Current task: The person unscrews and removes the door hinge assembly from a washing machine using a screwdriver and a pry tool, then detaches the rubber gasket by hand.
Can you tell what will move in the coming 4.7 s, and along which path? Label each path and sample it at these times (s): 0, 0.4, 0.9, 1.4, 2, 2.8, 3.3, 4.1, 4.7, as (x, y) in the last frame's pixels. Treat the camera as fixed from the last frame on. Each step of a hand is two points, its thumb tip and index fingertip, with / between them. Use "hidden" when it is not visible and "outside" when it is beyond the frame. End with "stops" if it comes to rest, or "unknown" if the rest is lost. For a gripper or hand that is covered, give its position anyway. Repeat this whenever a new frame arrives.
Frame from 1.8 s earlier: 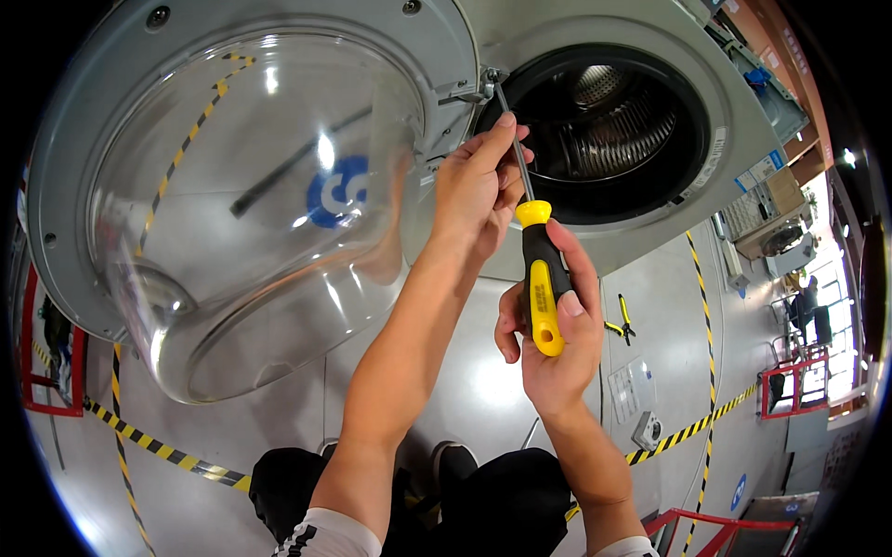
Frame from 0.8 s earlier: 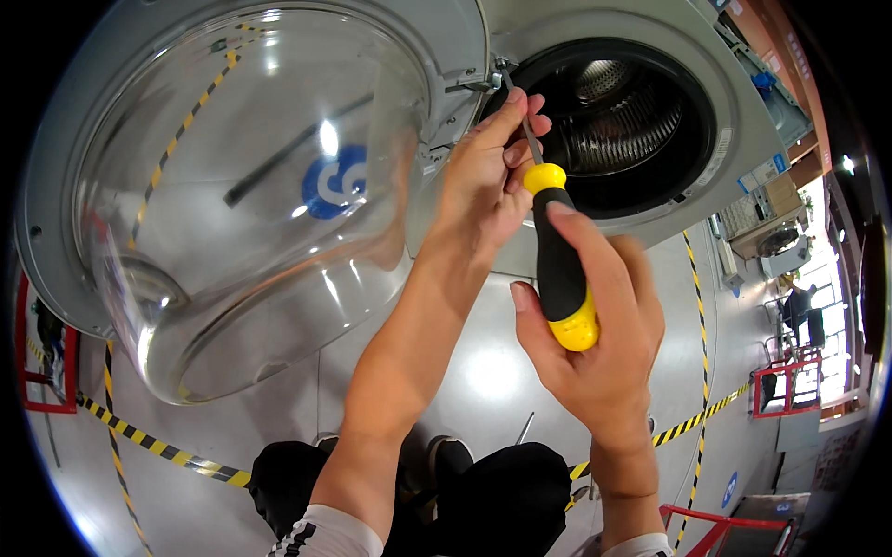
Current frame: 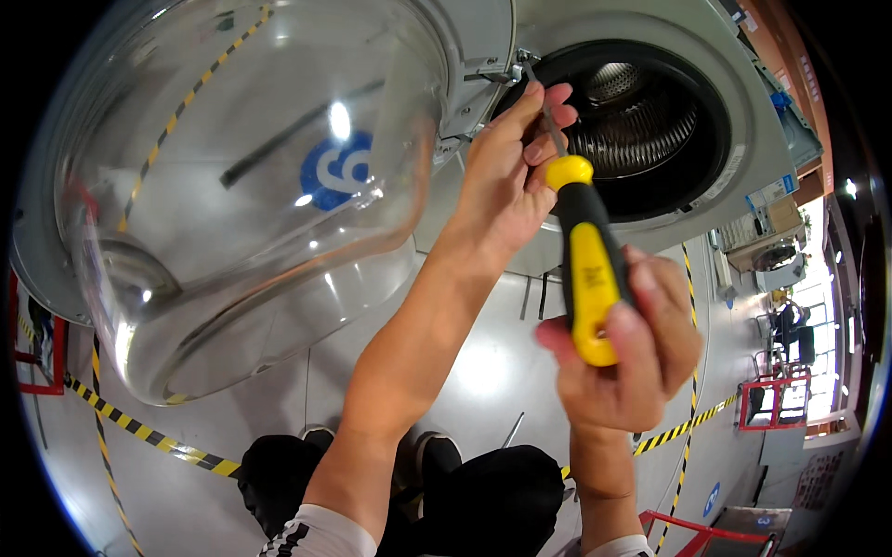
yellow and black screwdriver: (577, 202) (553, 206) (584, 195) (560, 198) (596, 195) (597, 190) (578, 198) (600, 204) (577, 210)
left hand: (532, 84)/(562, 99) (533, 85)/(560, 112) (528, 81)/(573, 98) (527, 78)/(558, 112) (540, 83)/(571, 103) (536, 78)/(570, 95) (532, 89)/(558, 100) (553, 123)/(593, 150) (547, 132)/(571, 147)
right hand: (529, 334)/(607, 304) (494, 342)/(536, 325) (531, 330)/(595, 307) (517, 332)/(590, 304) (554, 322)/(630, 301) (544, 331)/(627, 321) (527, 340)/(584, 327) (594, 329)/(642, 318) (567, 330)/(601, 324)

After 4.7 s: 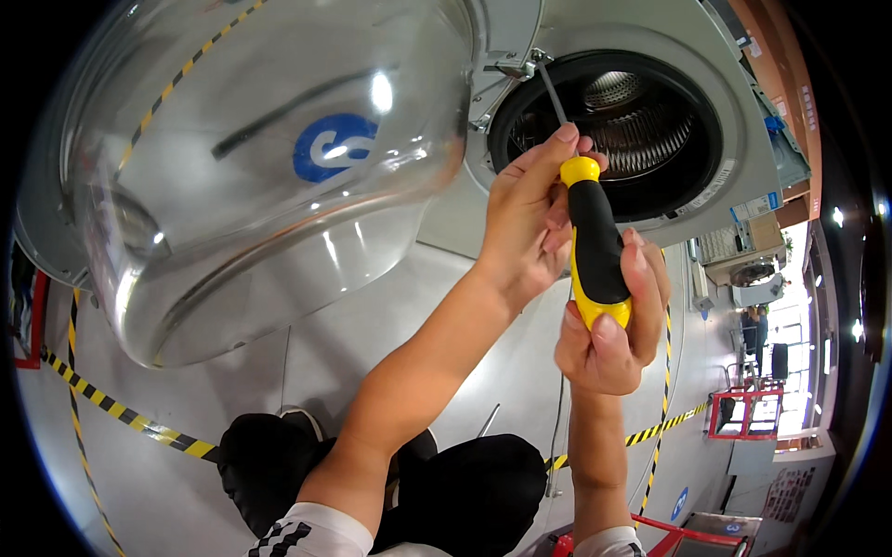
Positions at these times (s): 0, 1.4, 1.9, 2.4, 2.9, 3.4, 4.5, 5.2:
yellow and black screwdriver: (587, 199) (586, 189) (614, 179) (602, 187) (614, 187) (593, 202) (573, 231) (536, 275)
left hand: (562, 128)/(581, 144) (555, 112)/(597, 136) (572, 95)/(596, 118) (573, 89)/(595, 115) (567, 94)/(603, 106) (555, 91)/(584, 104) (560, 103)/(583, 124) (557, 169)/(567, 202)
right hand: (572, 308)/(610, 299) (548, 318)/(618, 281) (614, 315)/(660, 298) (605, 335)/(653, 293) (599, 322)/(656, 295) (539, 293)/(579, 310) (535, 296)/(570, 269) (567, 95)/(574, 89)

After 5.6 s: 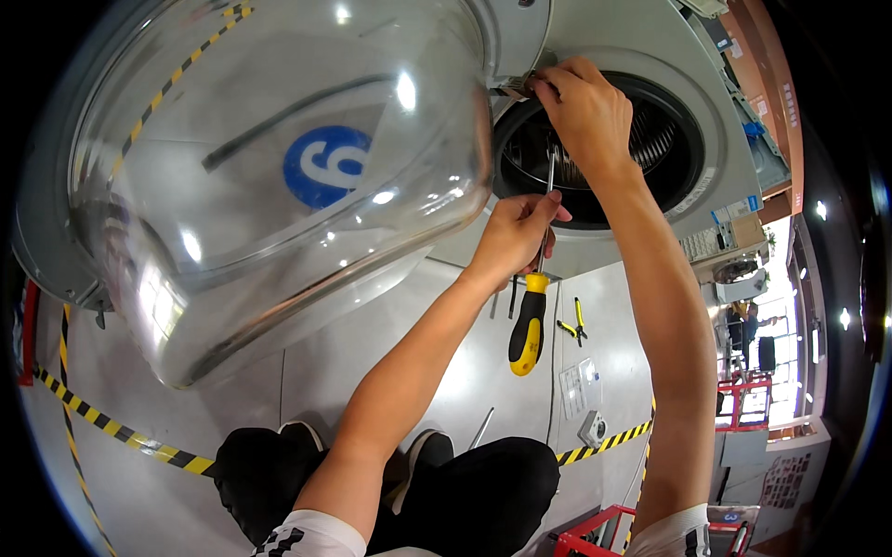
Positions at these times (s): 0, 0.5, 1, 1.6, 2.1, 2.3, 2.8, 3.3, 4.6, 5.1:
yellow and black screwdriver: (535, 288) (533, 284) (525, 280) (522, 276) (514, 273) (505, 272) (504, 272) (505, 271) (464, 329) (383, 350)
left hand: (557, 192)/(564, 223) (549, 189)/(560, 221) (542, 190)/(552, 221) (535, 188)/(546, 220) (524, 191)/(536, 219) (514, 195)/(526, 221) (514, 195)/(526, 221) (515, 197)/(527, 222) (448, 271)/(456, 292) (366, 318)/(368, 330)
right hand: (538, 84)/(545, 76) (539, 86)/(548, 85) (540, 85)/(550, 81) (539, 86)/(551, 85) (545, 89)/(550, 84) (544, 87)/(550, 82) (545, 87)/(555, 87) (546, 85)/(549, 77) (454, 308)/(455, 301) (377, 346)/(373, 339)

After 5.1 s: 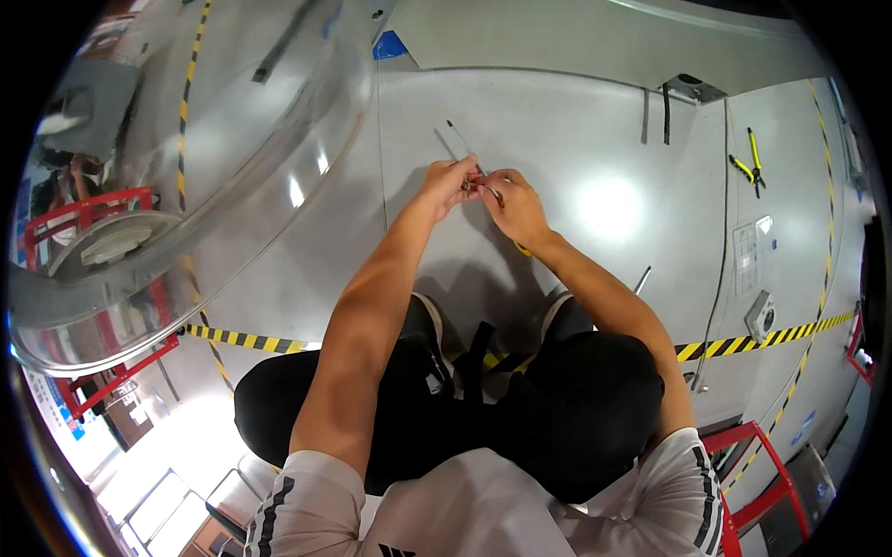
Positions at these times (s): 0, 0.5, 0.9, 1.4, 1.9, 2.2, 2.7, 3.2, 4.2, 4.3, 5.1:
yellow and black screwdriver: (493, 196) (508, 190) (505, 190) (521, 198) stops
round glass washing machine door: (174, 181) (174, 181) (174, 181) (174, 181) (174, 181) (183, 129) (241, 173) (219, 230) hidden hidden hidden
left hand: (471, 159)/(477, 174) (438, 192)/(443, 179) (439, 194)/(441, 179) (445, 267)/(442, 248) unknown
right hand: (488, 192)/(483, 184) (509, 205)/(503, 196) (500, 213)/(498, 200) (555, 237)/(555, 216) (537, 246)/(503, 267) (429, 144)/(404, 205) (412, 127)/(380, 165) (384, 190)/(357, 214) unknown

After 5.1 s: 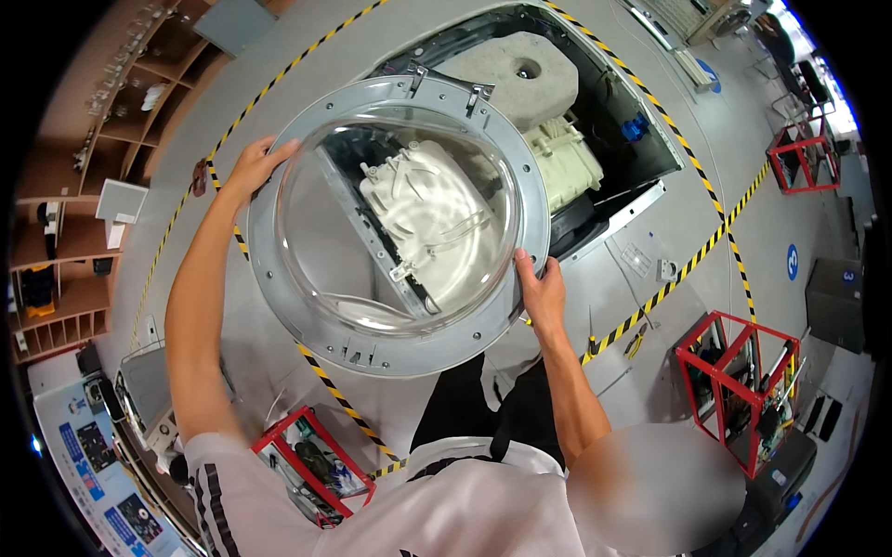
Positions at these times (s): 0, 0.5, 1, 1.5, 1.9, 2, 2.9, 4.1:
round glass washing machine door: (399, 226) (420, 201) (424, 202) (429, 220) (429, 220) (429, 220) (429, 220) hidden
left hand: (293, 144)/(294, 146) (320, 117)/(315, 120) (307, 115)/(298, 111) (248, 351)/(249, 351) (462, 374)/(460, 365) (474, 357)/(474, 349) (493, 287)/(503, 285) (495, 284)/(500, 284)
right hand: (521, 251)/(532, 260) (506, 239)/(534, 260) (487, 248)/(523, 266) (555, 309)/(552, 314) (499, 303)/(502, 301) (496, 295)/(501, 294) (506, 288)/(512, 275) unknown

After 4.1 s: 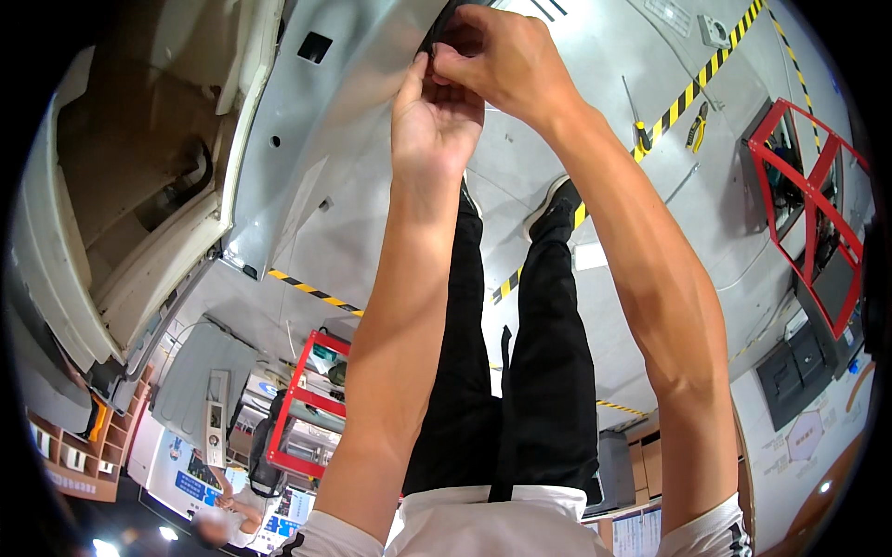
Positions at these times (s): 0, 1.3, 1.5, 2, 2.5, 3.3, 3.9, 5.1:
left hand: (417, 55)/(431, 50) (419, 70)/(429, 71) (437, 116)/(447, 111) (425, 80)/(414, 74) (414, 54)/(402, 51) (394, 55)/(391, 69) (417, 58)/(407, 56) (408, 58)/(399, 59)

